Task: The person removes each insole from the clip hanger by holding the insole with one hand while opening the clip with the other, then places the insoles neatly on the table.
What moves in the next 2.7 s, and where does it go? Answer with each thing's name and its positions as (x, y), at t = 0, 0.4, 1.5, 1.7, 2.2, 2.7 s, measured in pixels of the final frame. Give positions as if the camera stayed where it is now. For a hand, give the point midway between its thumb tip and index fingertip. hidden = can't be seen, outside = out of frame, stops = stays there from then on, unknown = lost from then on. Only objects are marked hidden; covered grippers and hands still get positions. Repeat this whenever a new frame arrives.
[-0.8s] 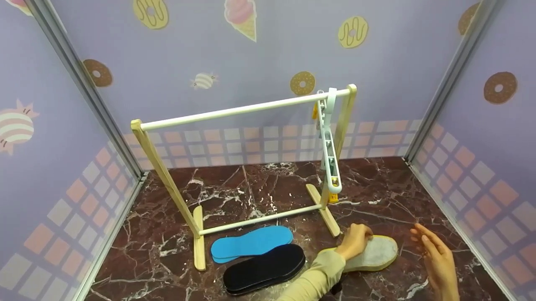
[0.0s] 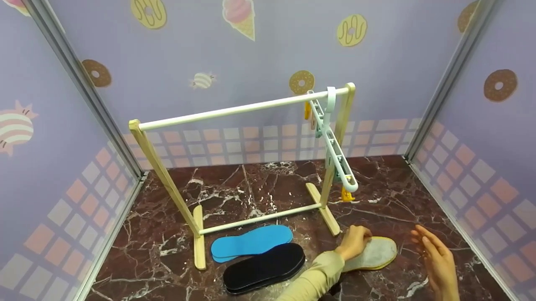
left hand: (369, 234) (366, 233) (361, 239) (360, 240) (339, 227) (321, 221)
right hand: (416, 227) (414, 227) (408, 228) (405, 228) (393, 227) (373, 226)

